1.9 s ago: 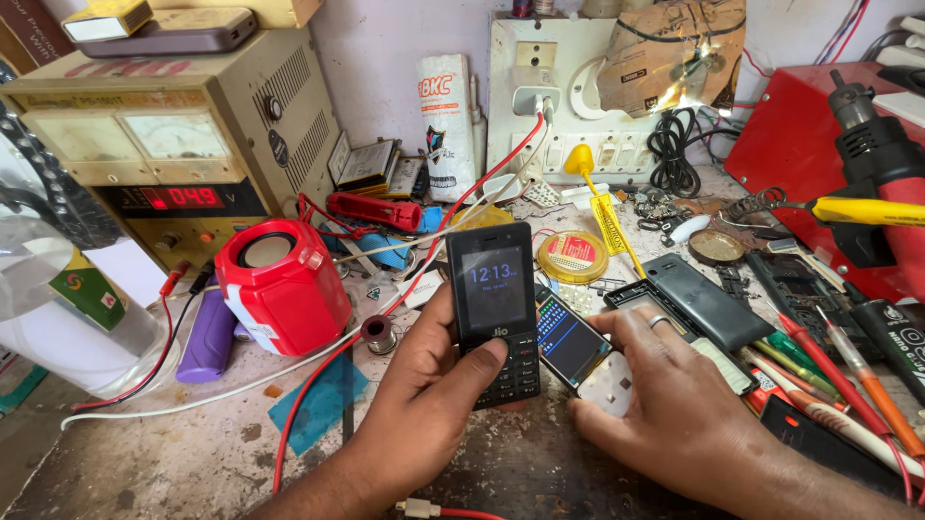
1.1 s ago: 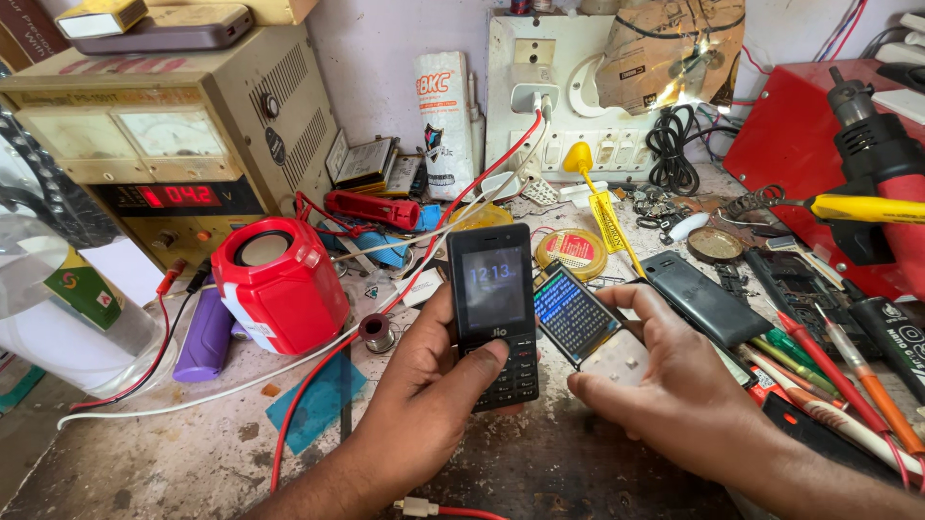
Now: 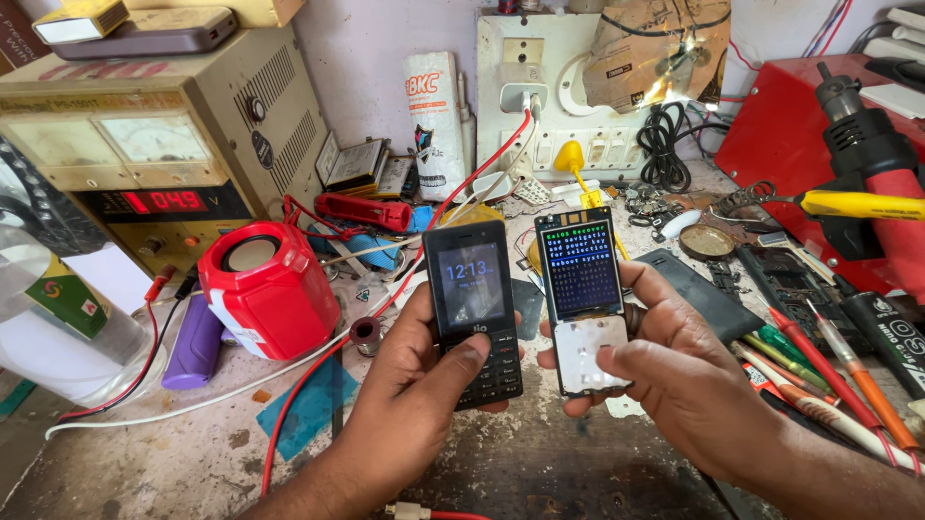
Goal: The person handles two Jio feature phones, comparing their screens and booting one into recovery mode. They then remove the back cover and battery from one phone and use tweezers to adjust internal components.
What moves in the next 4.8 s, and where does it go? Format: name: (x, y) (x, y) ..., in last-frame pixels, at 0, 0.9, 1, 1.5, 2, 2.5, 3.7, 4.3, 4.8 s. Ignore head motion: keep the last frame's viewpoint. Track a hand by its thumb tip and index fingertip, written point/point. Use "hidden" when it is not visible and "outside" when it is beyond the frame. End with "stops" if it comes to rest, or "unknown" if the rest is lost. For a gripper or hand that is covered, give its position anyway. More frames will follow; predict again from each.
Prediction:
black Jio feature phone: (474, 313) (472, 314) (472, 313) (452, 299) (446, 297) (477, 313) (532, 351) (519, 383) (513, 383)
caseless phone with white keypad: (585, 302) (585, 301) (585, 301) (584, 312) (584, 339) (579, 351) hidden (586, 337) (586, 337)
left hand: (482, 341)/(486, 288) (477, 342)/(480, 282) (477, 343)/(479, 281) (465, 327)/(466, 268) (461, 323)/(458, 278) (490, 344)/(488, 283) (522, 386)/(535, 326) (508, 428)/(544, 356) (503, 433)/(547, 355)
right hand: (603, 344)/(582, 269) (621, 336)/(574, 272) (618, 336)/(571, 273) (589, 351)/(568, 292) (580, 385)/(599, 299) (559, 389)/(590, 301) (556, 392)/(533, 324) (550, 425)/(522, 339) (546, 426)/(521, 338)

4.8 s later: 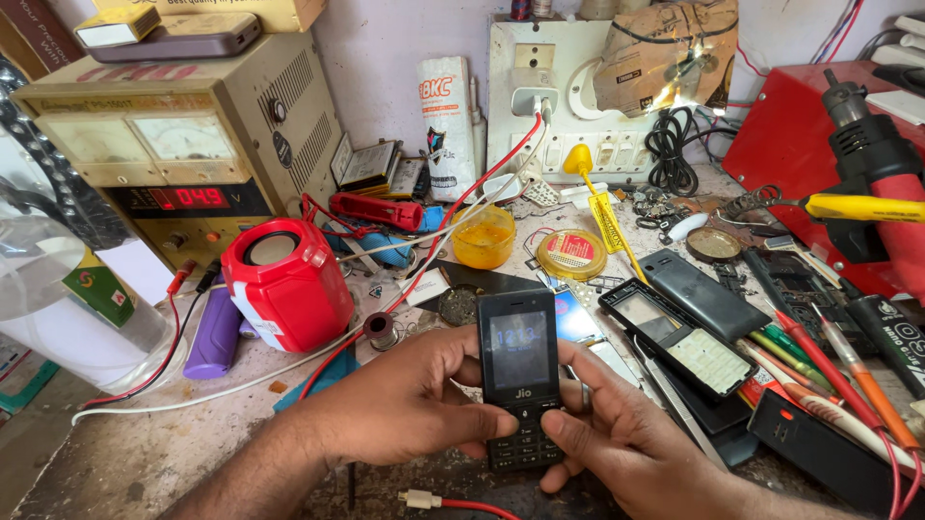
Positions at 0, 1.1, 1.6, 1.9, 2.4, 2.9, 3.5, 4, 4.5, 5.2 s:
left hand: (510, 428)/(554, 353) (508, 430)/(553, 359) (504, 422)/(542, 355) (492, 423)/(544, 356) (489, 417)/(545, 352) (490, 420)/(542, 343) (492, 420)/(541, 358) (497, 417)/(529, 364) (490, 420)/(545, 347) (491, 417)/(542, 344)

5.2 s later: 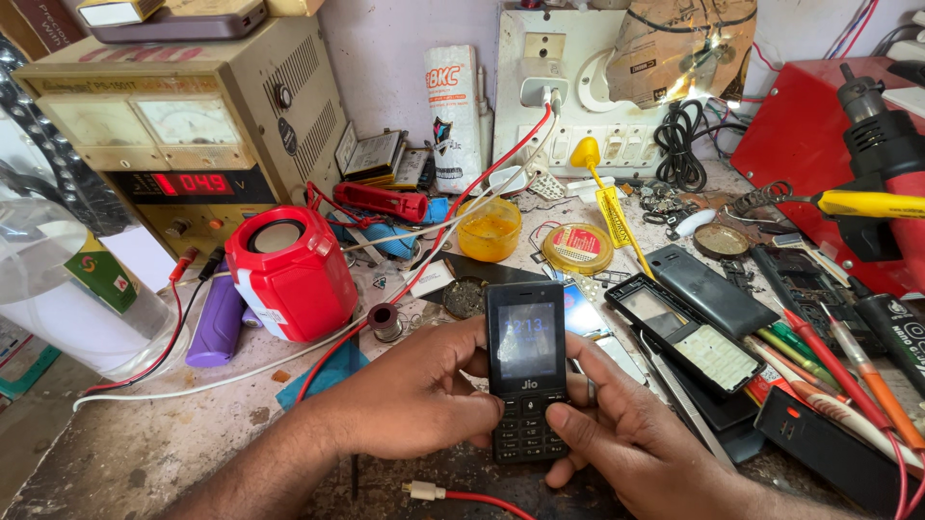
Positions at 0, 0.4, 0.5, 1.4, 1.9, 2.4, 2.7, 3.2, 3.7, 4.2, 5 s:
black Jio feature phone: (528, 373) (526, 372) (526, 372) (526, 372) (525, 372) (526, 367) (528, 338) (533, 368) (541, 373) (473, 294) (543, 341)
flat black phone battery: hidden hidden hidden hidden hidden hidden hidden (549, 380) (546, 417) (540, 447) (549, 469)
left hand: (494, 411)/(546, 339) (493, 412)/(547, 341) (491, 413)/(546, 339) (518, 413)/(551, 344) (524, 368)/(535, 361) (549, 382)/(536, 326) (559, 376)/(531, 308) (510, 351)/(572, 345) (513, 354)/(575, 379) (451, 277)/(504, 276) (512, 316)/(483, 251)
right hand: (553, 418)/(535, 336) (554, 417)/(537, 337) (554, 417)/(539, 337) (554, 416)/(536, 335) (550, 418)/(538, 338) (552, 412)/(536, 333) (556, 418)/(560, 319) (537, 470)/(565, 331) (535, 461)/(593, 347) (545, 436)/(517, 385) (612, 314)/(580, 315)

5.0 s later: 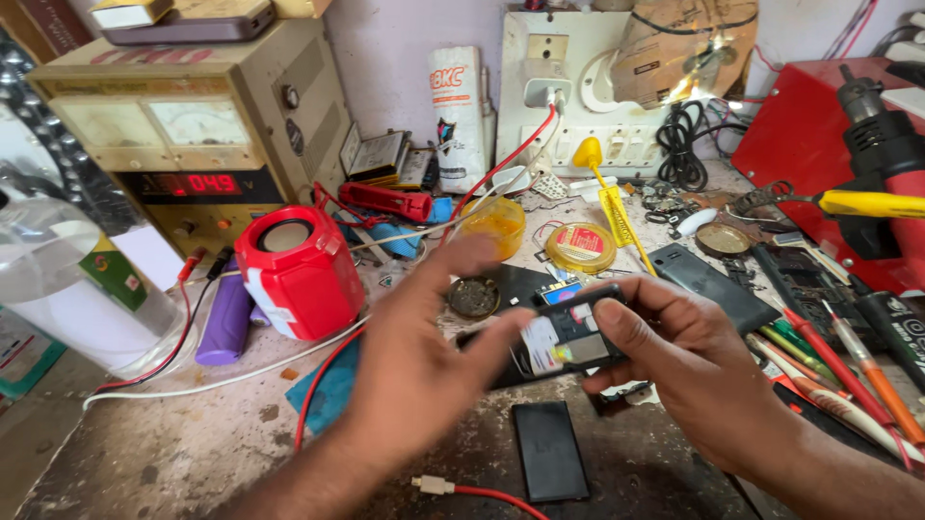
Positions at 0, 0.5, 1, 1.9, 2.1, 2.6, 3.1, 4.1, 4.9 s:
black Jio feature phone: (546, 339) (555, 340) (565, 353) (542, 356) (534, 365) (531, 361) (525, 366) (469, 353) (425, 398)
left hand: (517, 314)/(488, 250) (546, 344)/(534, 358) (560, 357)/(556, 349) (530, 345)/(547, 301) (518, 350)/(545, 303) (512, 344)/(539, 304) (500, 342)/(531, 308) (463, 319)/(487, 313) (441, 359)/(470, 358)
right hand: (615, 312)/(583, 313) (585, 337)/(563, 296) (598, 340)/(585, 280) (553, 366)/(545, 305) (538, 383)/(537, 324) (537, 373)/(535, 307) (527, 383)/(519, 338) (628, 277)/(625, 267) (585, 313)/(570, 295)

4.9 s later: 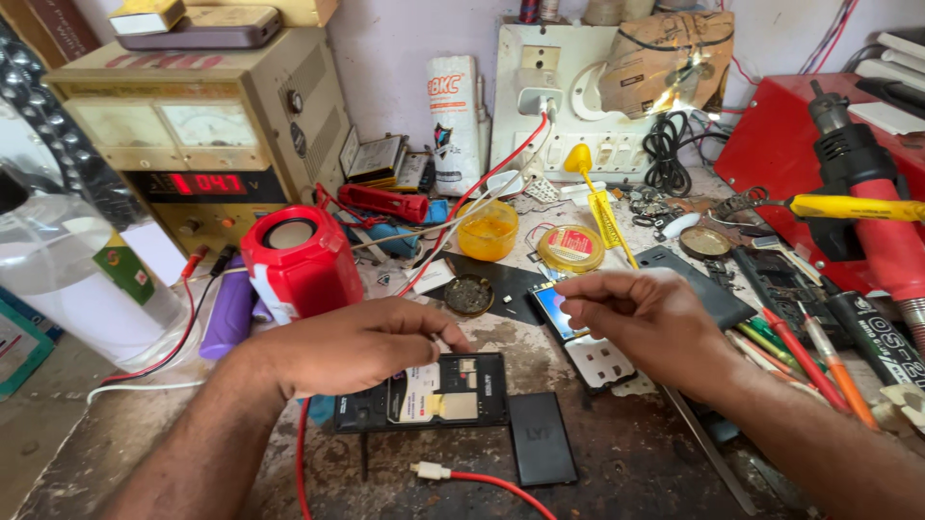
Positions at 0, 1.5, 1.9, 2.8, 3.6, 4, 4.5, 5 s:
black Jio feature phone: (421, 393) (514, 319) (526, 327) (387, 368) (225, 444) (203, 420) (207, 422) (341, 398)
flat black phone battery: (542, 438) (532, 318) (530, 316) (409, 365) (221, 433) (205, 410) (213, 415) hidden
black phone back cover: (807, 436) (807, 436) (807, 436) (807, 436) (807, 436) (807, 436) (843, 458) (678, 304)
left hand: (437, 356)/(464, 355) (497, 340)/(515, 263) (508, 369)/(520, 265) (379, 339)/(414, 316) (165, 422)/(163, 387) (183, 420)/(159, 388) unknown
right hand: (575, 312)/(561, 295) (565, 361)/(540, 315) (559, 373)/(549, 303) (602, 295)/(589, 263) (672, 264)/(674, 246) (666, 299)/(683, 290) (735, 416)/(709, 340) (730, 257)/(680, 198)

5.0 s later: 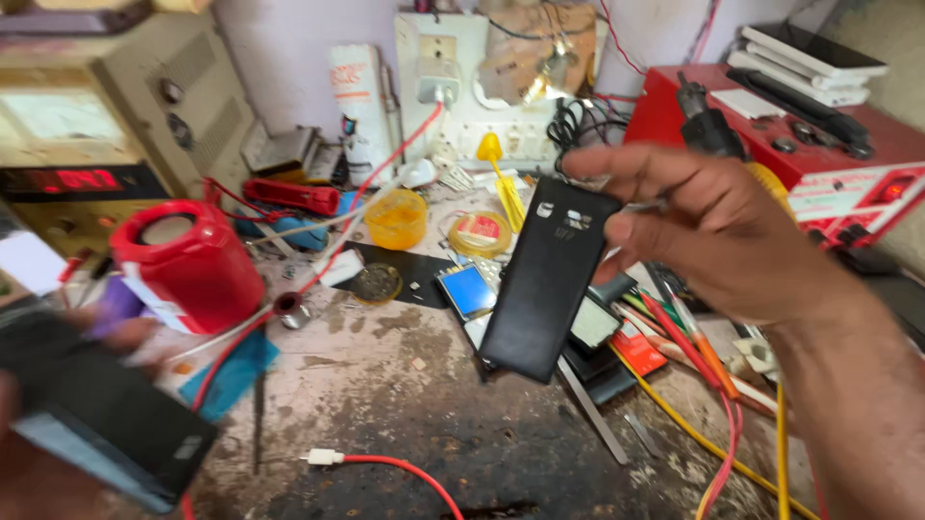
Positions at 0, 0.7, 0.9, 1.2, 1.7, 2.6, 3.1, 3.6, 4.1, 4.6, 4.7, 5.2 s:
black Jio feature phone: (243, 399) (429, 352) (431, 354) (437, 366) (443, 369) (256, 353) (44, 457) (86, 428) stops
black phone back cover: (549, 279) (443, 353) (443, 358) (438, 370) (445, 371) hidden hidden hidden hidden hidden hidden hidden
black phone front housing with keypad: (590, 318) (590, 318) (590, 318) (590, 318) (590, 318) (590, 318) (560, 303) (559, 303) (551, 296) (554, 263) (574, 262) (579, 306)
right hand: (614, 235)/(572, 182) (504, 301)/(477, 264) (503, 305)/(477, 267) (494, 309)/(474, 277) (485, 312)/(458, 299) (533, 246)/(511, 206) (553, 307)/(569, 284) (563, 296)/(581, 279) (558, 353)/(566, 290) (579, 314)/(584, 259) (587, 292)/(597, 247) (593, 352)/(606, 314)

